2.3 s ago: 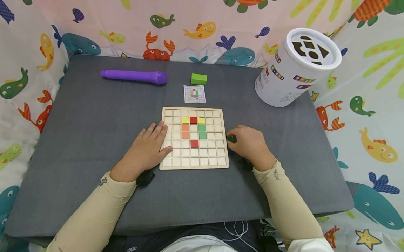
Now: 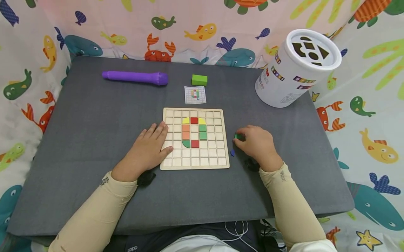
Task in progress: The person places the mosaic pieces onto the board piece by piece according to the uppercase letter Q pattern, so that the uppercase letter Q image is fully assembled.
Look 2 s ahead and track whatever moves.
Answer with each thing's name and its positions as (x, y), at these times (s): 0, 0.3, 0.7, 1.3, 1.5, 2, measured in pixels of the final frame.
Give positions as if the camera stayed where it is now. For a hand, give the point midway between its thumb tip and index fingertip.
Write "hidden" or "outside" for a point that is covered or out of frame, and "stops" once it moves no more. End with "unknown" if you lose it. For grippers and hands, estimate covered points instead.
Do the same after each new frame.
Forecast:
green quarter-circle mosaic piece: (237, 137) (212, 147) (202, 143) stops
right hand: (235, 137) (215, 146) (204, 147) (231, 147) (234, 154) (232, 152)

